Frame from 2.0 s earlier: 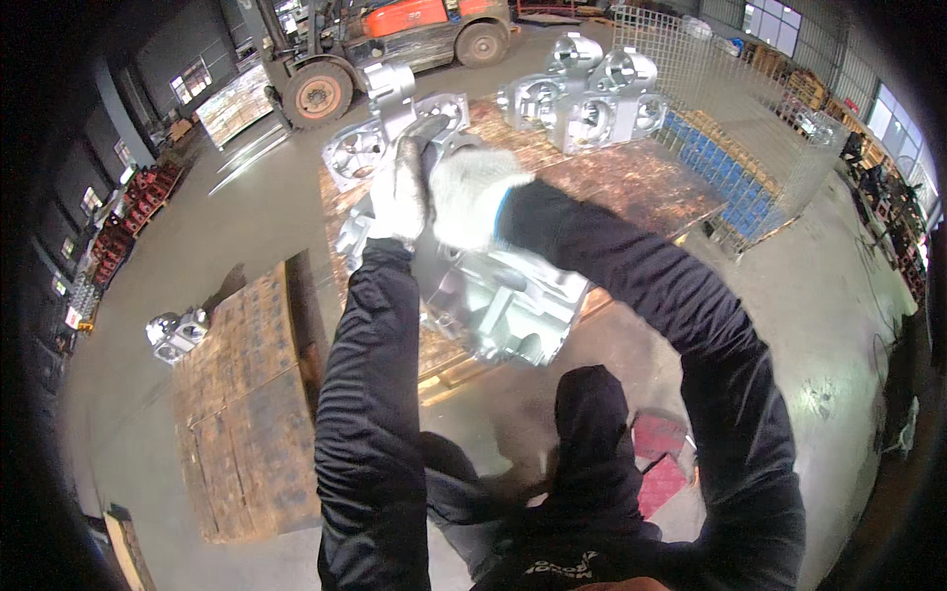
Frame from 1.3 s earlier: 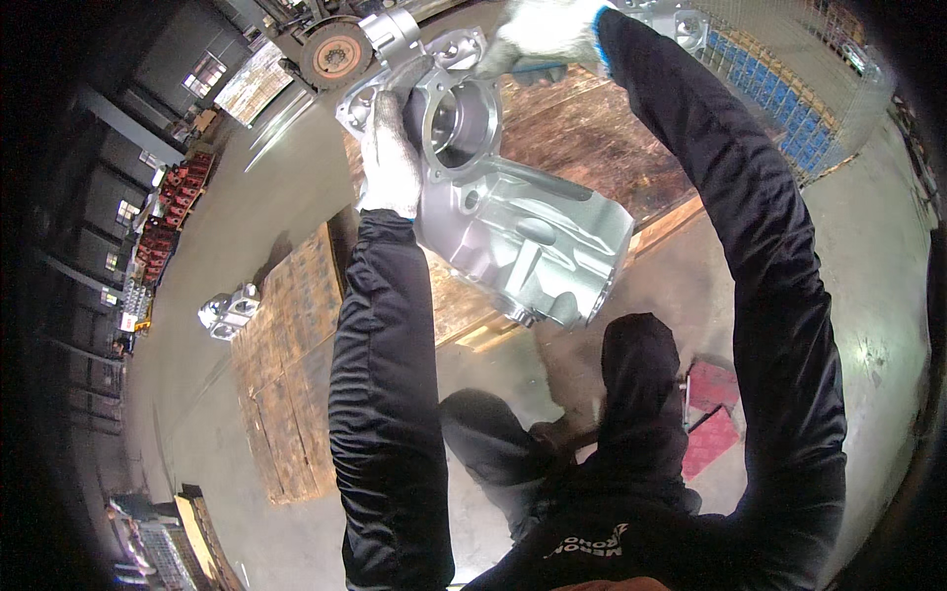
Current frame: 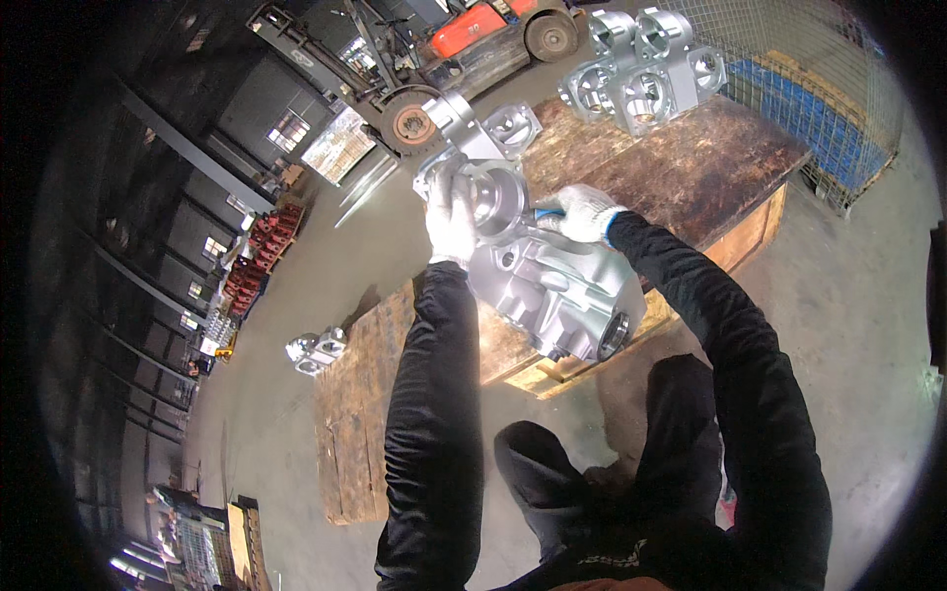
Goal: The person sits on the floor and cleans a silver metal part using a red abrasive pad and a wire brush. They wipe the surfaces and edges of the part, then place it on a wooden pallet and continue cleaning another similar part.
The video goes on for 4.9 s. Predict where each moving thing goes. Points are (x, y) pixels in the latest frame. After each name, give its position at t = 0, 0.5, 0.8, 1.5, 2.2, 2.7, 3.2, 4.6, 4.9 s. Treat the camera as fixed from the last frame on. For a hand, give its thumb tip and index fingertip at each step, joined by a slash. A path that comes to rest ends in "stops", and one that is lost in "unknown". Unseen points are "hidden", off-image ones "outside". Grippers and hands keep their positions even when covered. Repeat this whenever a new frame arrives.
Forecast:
silver cast metal housing: (536, 263) (536, 269) (509, 280) (513, 289) (505, 292) (503, 294) (499, 297) (529, 306) (523, 282)
blue-handled deburring tool: (547, 213) (639, 273) (583, 273) (546, 256) (605, 328) (601, 328) (614, 341) (755, 452) (754, 477)
left hand: (462, 178)/(460, 161) (480, 175)/(459, 157) (456, 188)/(446, 166) (458, 187)/(445, 168) (450, 186)/(441, 169) (442, 185)/(431, 169) (439, 183)/(425, 167) (545, 356)/(514, 315) (554, 358)/(526, 317)
right hand: (543, 219)/(543, 206) (639, 253)/(624, 252) (579, 278)/(581, 258) (555, 259)/(546, 246) (603, 330)/(594, 307) (598, 336)/(583, 314) (612, 354)/(593, 336) (737, 477)/(756, 470) (759, 489)/(773, 483)

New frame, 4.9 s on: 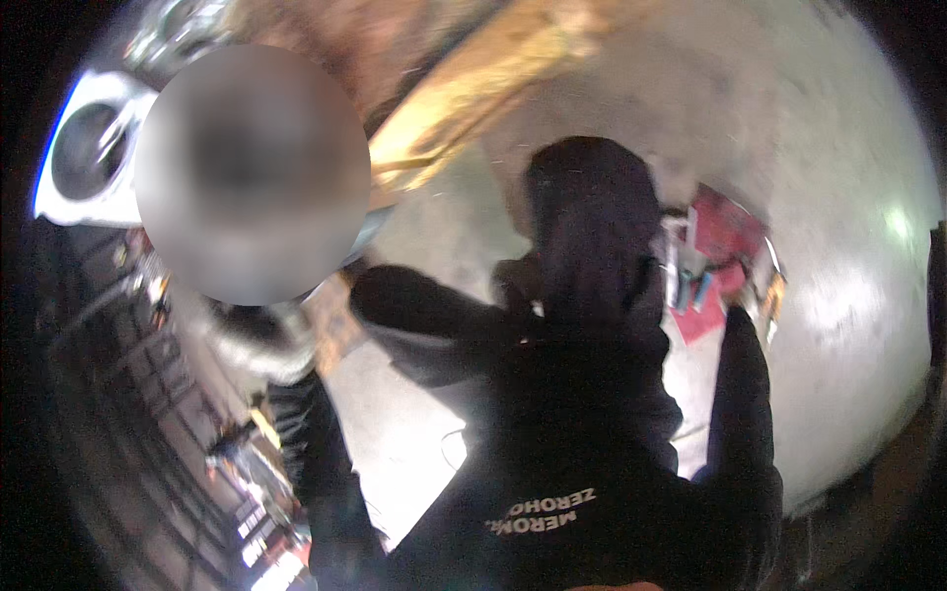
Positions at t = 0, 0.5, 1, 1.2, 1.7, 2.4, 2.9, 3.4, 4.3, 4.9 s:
silver cast metal housing: (185, 174) (214, 195) stops
red abrasive pad: (701, 306) (740, 376) (814, 320) (614, 336) (453, 299) (441, 295) (447, 280) (442, 284) (444, 286) (391, 170)
left hand: (268, 277)/(179, 267) (369, 307)/(333, 292) (424, 186)/(426, 171) (459, 232)/(479, 201) (386, 331)/(420, 276) (434, 292)/(423, 265) (408, 289)/(398, 264) (404, 269)/(393, 259) (356, 289)/(359, 268) (202, 337)/(184, 324)
right hand: (722, 281)/(739, 276) (768, 346)/(775, 339) (873, 275)/(867, 232) (783, 254)/(772, 207) (443, 335)/(454, 230) (431, 332)/(409, 280) (439, 340)/(438, 230) (443, 336)/(399, 299) (437, 327)/(390, 296) (443, 238)/(353, 238)

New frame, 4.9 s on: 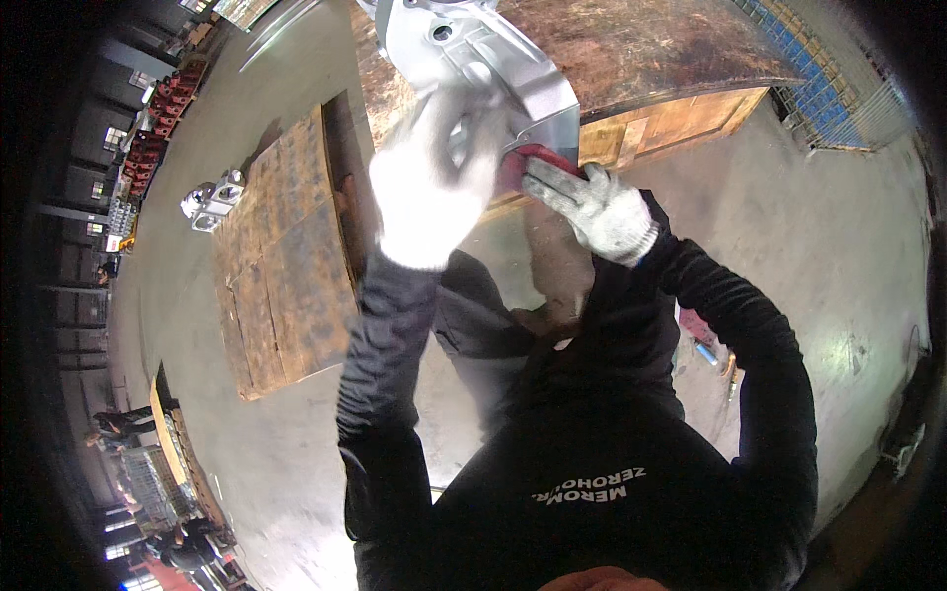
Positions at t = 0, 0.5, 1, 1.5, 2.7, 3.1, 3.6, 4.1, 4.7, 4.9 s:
silver cast metal housing: (476, 66) (467, 67) (473, 56) (459, 44) (475, 69) (485, 49) (495, 47) (485, 60) (483, 70) (475, 73)
red abrasive pad: (536, 165) (524, 182) (525, 186) (543, 182) (655, 108) outside outside outside outside outside
left hand: (501, 115)/(487, 98) (572, 70)/(552, 68) (587, 48)/(558, 60) (565, 43)/(541, 53) outside outside outside outside outside outside
right hand: (578, 209)/(532, 177) (559, 221)/(526, 178) (535, 199)/(530, 165) (571, 177)/(545, 168) (656, 151)/(658, 84) outside (493, 9)/outside outside (488, 35)/(474, 4) (495, 28)/outside

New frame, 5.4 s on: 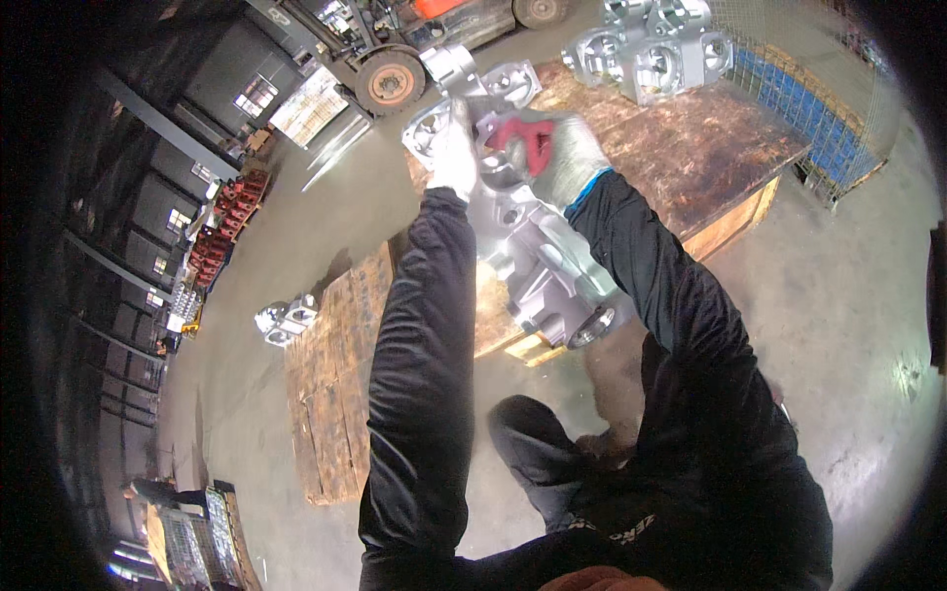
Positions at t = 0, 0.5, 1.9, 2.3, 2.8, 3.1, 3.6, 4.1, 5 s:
silver cast metal housing: (536, 239) (533, 235) (532, 231) (516, 226) (506, 245) (507, 252) (509, 243) (511, 245) (522, 226)
red abrasive pad: (524, 142) (535, 185) (546, 356) (535, 258) (535, 339) (521, 321) (533, 283) (526, 293) (525, 349)
left hand: (442, 98)/(469, 97) (452, 107)/(451, 104) (523, 116)/(524, 91) (509, 245)/(458, 210) (484, 270)/(472, 249) (465, 277)/(457, 257) (442, 270)/(444, 244) (466, 275)/(458, 243) (491, 269)/(467, 239)
right hand: (520, 119)/(510, 118) (570, 199)/(531, 178) (547, 380)/(535, 343) (554, 294)/(528, 274) (511, 336)/(506, 330) (535, 335)/(524, 320) (552, 262)/(531, 262) (552, 315)/(531, 300) (515, 352)/(502, 335)

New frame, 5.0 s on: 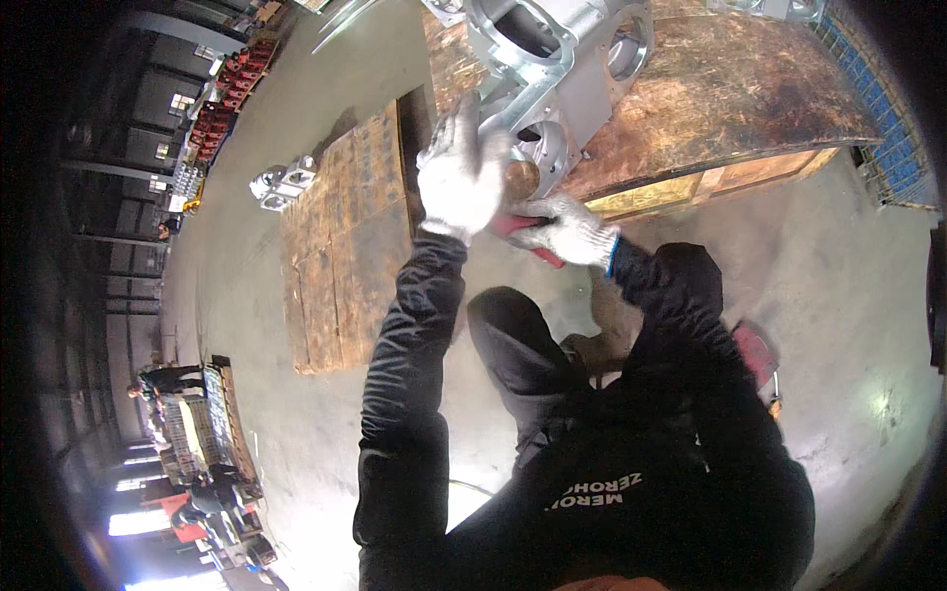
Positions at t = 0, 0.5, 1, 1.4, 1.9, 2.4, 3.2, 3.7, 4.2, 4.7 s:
silver cast metal housing: (545, 92) (547, 96) (529, 110) (523, 113) (519, 109) (514, 94) (518, 104) (518, 104) (518, 104) (528, 116)
red abrasive pad: (525, 235) (601, 232) (645, 128) (622, 139) (608, 124) (626, 126) (630, 156) (697, 182) (648, 129) (662, 113)
left hand: (497, 135)/(473, 97) (495, 176)/(479, 121) (374, 57)/(363, 27) outside outside/(360, 6) (354, 3)/(344, 26) (560, 170)/(563, 159) (677, 172)/(699, 170) (626, 112)/(634, 104) (658, 125)/(652, 100)
right hand: (514, 237)/(501, 214) (606, 263)/(603, 212) (652, 160)/(642, 127) (617, 121)/(604, 114) (609, 145)/(605, 124) (641, 124)/(603, 107) (663, 151)/(629, 140) (710, 184)/(698, 163) (675, 15)/outside (622, 33)/(623, 12)

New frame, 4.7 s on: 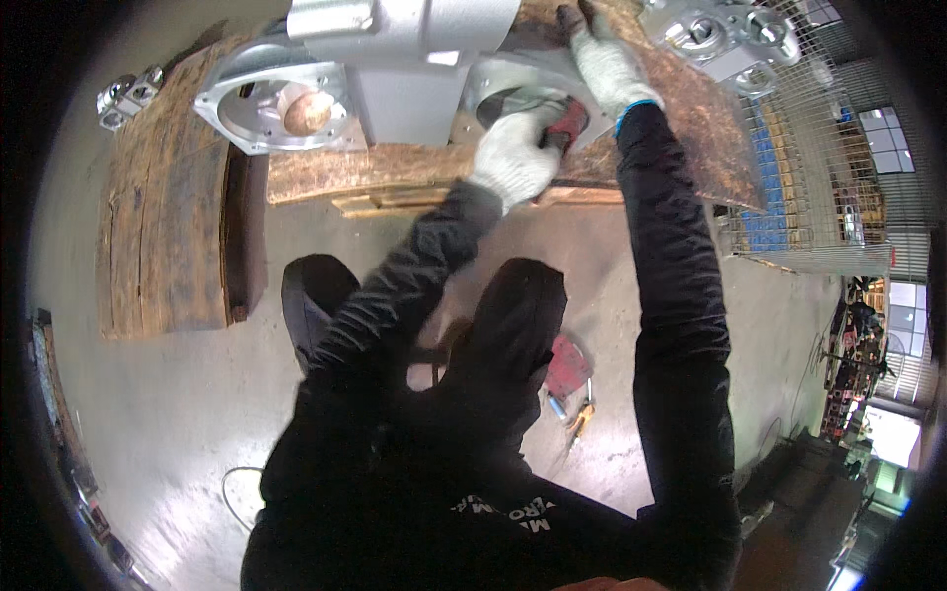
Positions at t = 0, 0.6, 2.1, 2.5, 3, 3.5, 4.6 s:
silver cast metal housing: (411, 77) (416, 70) (411, 64) (433, 60) (374, 52) (354, 75) (359, 53)
red abrasive pad: (565, 126) (529, 135) (550, 223) (601, 137) (498, 199) (478, 188) (514, 205)
left hand: (554, 136)/(560, 108) (511, 105)/(528, 95) (530, 213)/(498, 158) outside outside outside outside
right hand: (566, 32)/(579, 14) (573, 19)/(596, 9) (547, 223)/(543, 204) (589, 136)/(609, 104) (482, 224)/(494, 186) (490, 226)/(465, 194) (543, 173)/(532, 163)

